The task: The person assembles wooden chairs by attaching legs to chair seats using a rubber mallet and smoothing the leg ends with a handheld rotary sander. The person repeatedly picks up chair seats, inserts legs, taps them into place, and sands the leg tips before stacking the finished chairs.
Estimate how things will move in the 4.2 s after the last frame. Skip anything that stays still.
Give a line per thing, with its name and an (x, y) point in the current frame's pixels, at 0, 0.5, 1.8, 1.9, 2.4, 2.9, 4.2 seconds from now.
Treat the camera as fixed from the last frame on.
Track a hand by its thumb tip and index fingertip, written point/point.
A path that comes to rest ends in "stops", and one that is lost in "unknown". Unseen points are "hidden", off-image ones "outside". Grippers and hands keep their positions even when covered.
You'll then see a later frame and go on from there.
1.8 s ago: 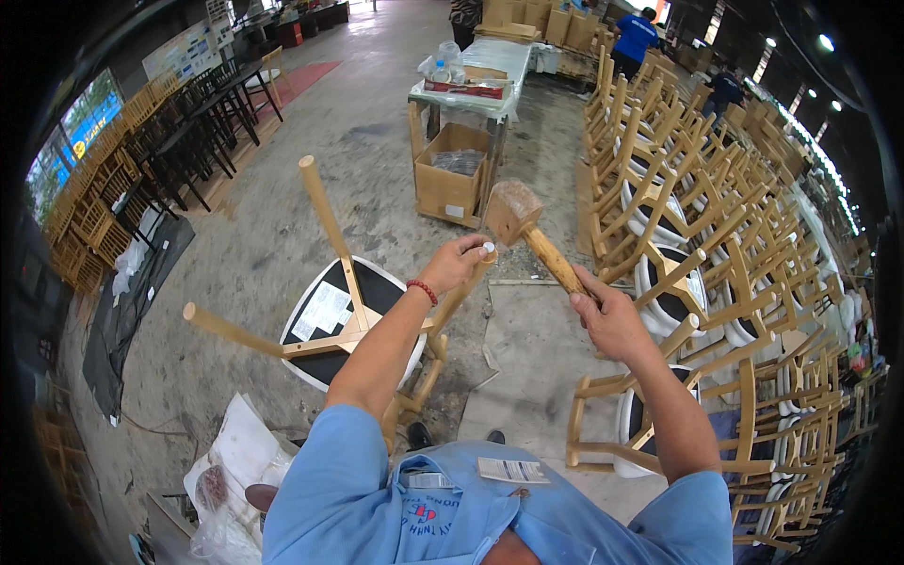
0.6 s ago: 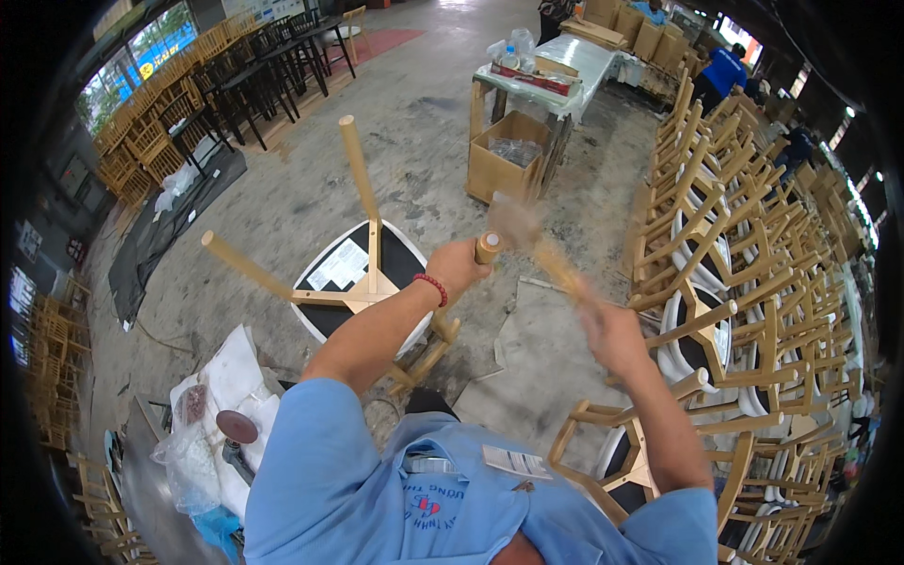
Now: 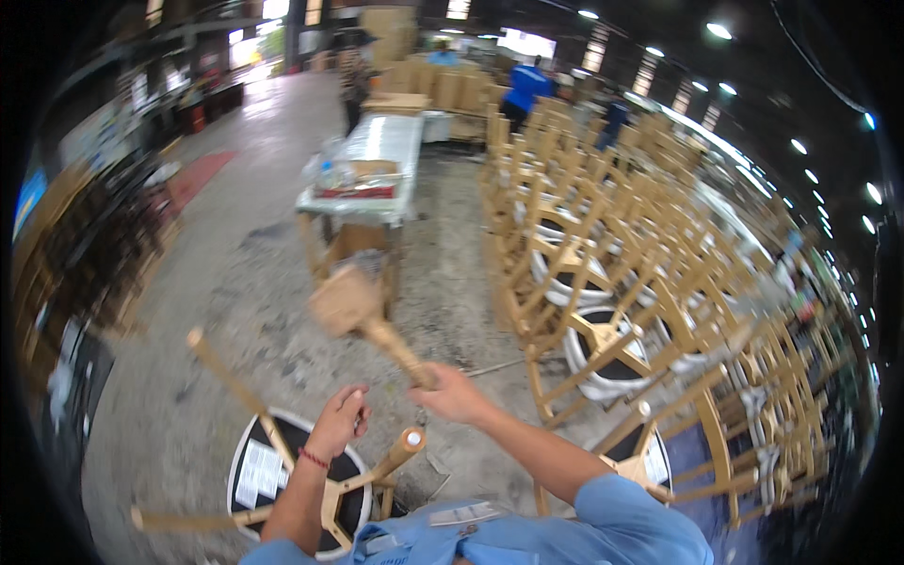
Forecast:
wooden mallet: (367, 322) (278, 313) (224, 309) (222, 313) (198, 318) (171, 112) (245, 336)
left hand: (355, 395)/(366, 393) (318, 382)/(325, 381) (187, 339)/(193, 334) (187, 338)/(192, 333) (191, 341)/(192, 333) (215, 353)/(200, 347) (298, 403)/(303, 403)
right hand: (409, 396)/(411, 381) (332, 384)/(330, 371) (275, 345)/(271, 336) (271, 344)/(267, 333) (249, 320)/(238, 301) (204, 224)/(204, 186) (305, 398)/(309, 390)

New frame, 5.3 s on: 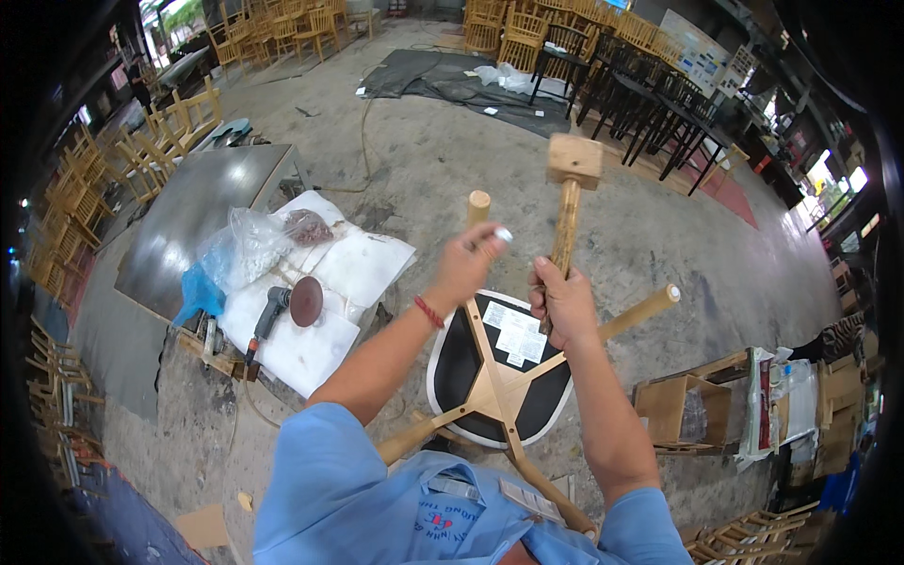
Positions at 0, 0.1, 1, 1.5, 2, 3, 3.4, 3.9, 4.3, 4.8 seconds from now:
wooden mallet: (571, 192) (555, 186) (518, 185) (565, 108) (526, 157) (534, 520) (536, 547) (488, 514) (466, 524) (428, 509)
small white leg glide: (503, 234) (469, 197) (476, 189) (475, 197) stops
small white leg glide: hidden hidden hidden hidden hidden (413, 518) (438, 561) (366, 486) (385, 451) (391, 451)
left hand: (499, 240)/(499, 231) (472, 200)/(468, 194) (473, 192)/(478, 186) (489, 232)/(478, 212) (493, 236)/(482, 216) (414, 515)/(426, 511) (435, 561)/(451, 552) (368, 488)/(375, 474) (384, 450)/(408, 441) (389, 453)/(413, 439)
right hand: (538, 261)/(543, 269) (545, 256)/(545, 266) (551, 241)/(553, 216) (589, 208)/(591, 178) (570, 225)/(582, 196) (462, 555)/(468, 556) (443, 564)/outside (433, 551)/(436, 545) outside/(432, 559) outside/(444, 554)

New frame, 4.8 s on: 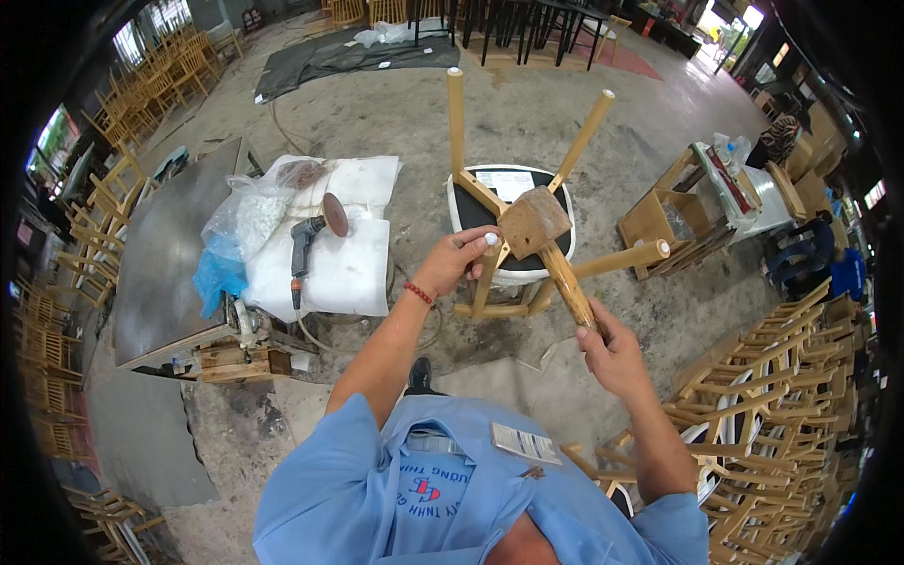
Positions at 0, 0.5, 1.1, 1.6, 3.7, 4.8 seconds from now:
wooden mallet: (549, 251) (649, 103) (738, 108) (478, 222) hidden hidden
wooden chair with white seat: (599, 513) (599, 513) (599, 513) (599, 513) (599, 513) (577, 510)
wooden chair with white seat: hidden hidden hidden hidden (518, 545) outside
left hand: (489, 239)/(497, 232) (499, 258)/(497, 231) (496, 260)/(487, 239) (458, 293)/(465, 274) (440, 497)/(445, 494) outside
right hand: (579, 330)/(583, 300) (677, 265)/(669, 223) (710, 251)/(718, 196) (510, 311)/(508, 268) outside outside

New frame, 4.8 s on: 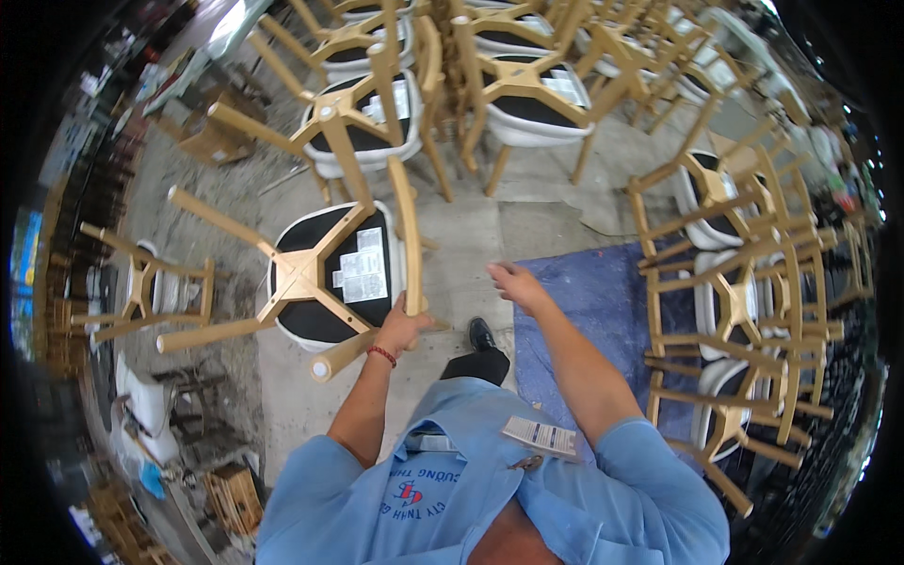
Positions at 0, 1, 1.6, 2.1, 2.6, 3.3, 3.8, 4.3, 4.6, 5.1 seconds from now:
wooden chair with white seat: (314, 275) (472, 217) (601, 187) (617, 191) (607, 195) (597, 193) (600, 190) (599, 189) (600, 193) (596, 185)
wooden chair with white seat: (395, 275) (549, 231) (655, 212) (666, 217) (618, 195) (554, 171) (556, 164) hidden hidden hidden
left hand: (431, 320)/(409, 294) (507, 311)/(512, 313) (655, 247)/(651, 256) (671, 250)/(670, 256) (548, 201)/(543, 203) (518, 216)/(526, 222) (519, 210)/(526, 215) (520, 203)/(527, 210) (524, 204)/(531, 210) (545, 196)/(537, 203)
right hand: (489, 271)/(490, 274) (550, 187)/(547, 188) (685, 184)/(680, 184) (699, 191)/(693, 187) (696, 193)/(701, 192) (703, 181)/(702, 182) (709, 178)/(708, 180) (705, 178)/(706, 182) (704, 179)/(708, 184) (688, 159)/(691, 162)

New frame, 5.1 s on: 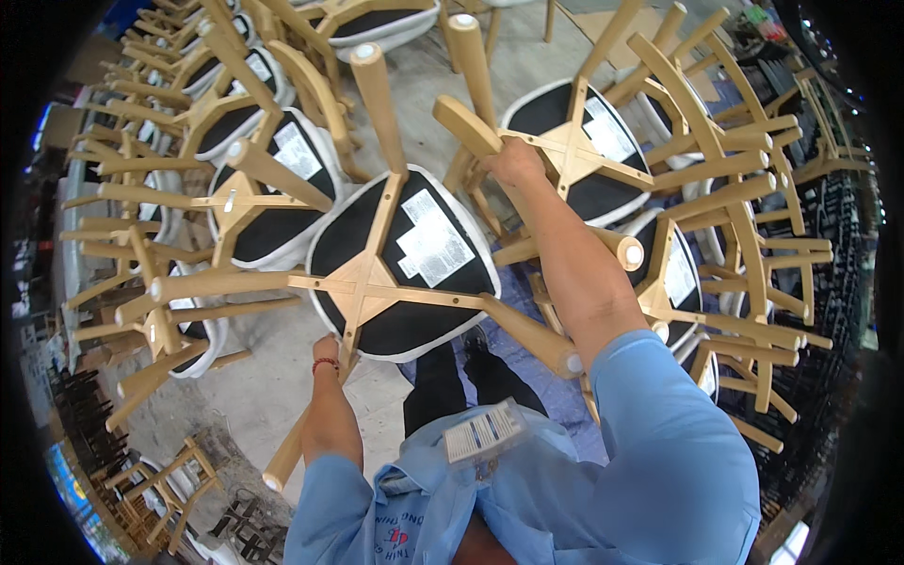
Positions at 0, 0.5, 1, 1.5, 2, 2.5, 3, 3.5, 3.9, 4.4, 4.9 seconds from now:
wooden chair with white seat: (158, 494) (158, 494) (158, 494) (158, 494) (158, 494) (163, 488) (162, 497) (239, 508) (308, 523) (287, 484) (252, 425)
wooden chair with white seat: (379, 277) (381, 281) (394, 259) stops
left hand: (334, 322)/(337, 324) (378, 450)/(376, 444) (450, 530)/(451, 526) (299, 534)/(301, 526) (225, 533)/(227, 530) (174, 523)/(171, 520) (135, 514)/(134, 514) (157, 527)/(155, 523) (213, 481)/(216, 480) (249, 448)/(253, 431) (160, 414)/(160, 408)
right hand: (490, 162)/(504, 152) (494, 158)/(514, 140) (435, 275)/(433, 247) (260, 475)/(266, 464) (242, 460)/(247, 456) (296, 511)/(303, 510) (250, 514)/(260, 504) (343, 561)/(330, 546) outside (288, 559)/(285, 546) (237, 435)/(245, 412)

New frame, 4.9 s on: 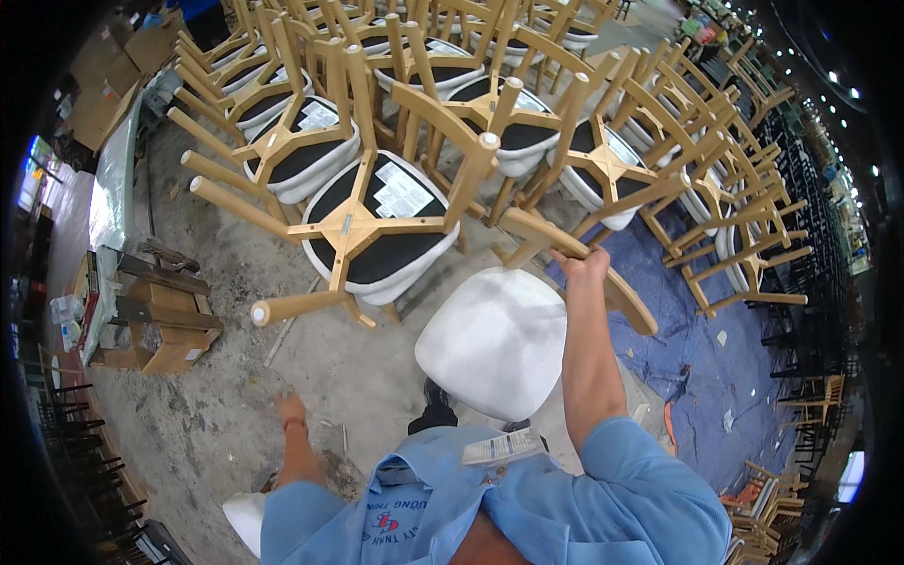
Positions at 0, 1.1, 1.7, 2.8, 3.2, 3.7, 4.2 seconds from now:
wooden chair with white seat: (501, 336) (524, 266) (518, 258) (516, 265) stops
wooden chair with white seat: (363, 223) (363, 223) (363, 223) (359, 221) (365, 226) (363, 227) (343, 228)
wooden chair with white seat: (393, 288) (393, 288) (393, 288) hidden hidden (332, 276) hidden
left hand: (300, 387)/(293, 382) (458, 371)/(435, 367) (454, 348)/(436, 352) (376, 278)/(384, 287) (368, 319)/(382, 306) (351, 309)/(367, 293) (336, 309)/(342, 292)
right hand: (597, 244)/(580, 240) (610, 199)/(610, 189) (614, 190)/(615, 180) (468, 142)/(462, 135) (461, 129)/(456, 122) (462, 118)/(457, 111) (435, 118)/(430, 110)

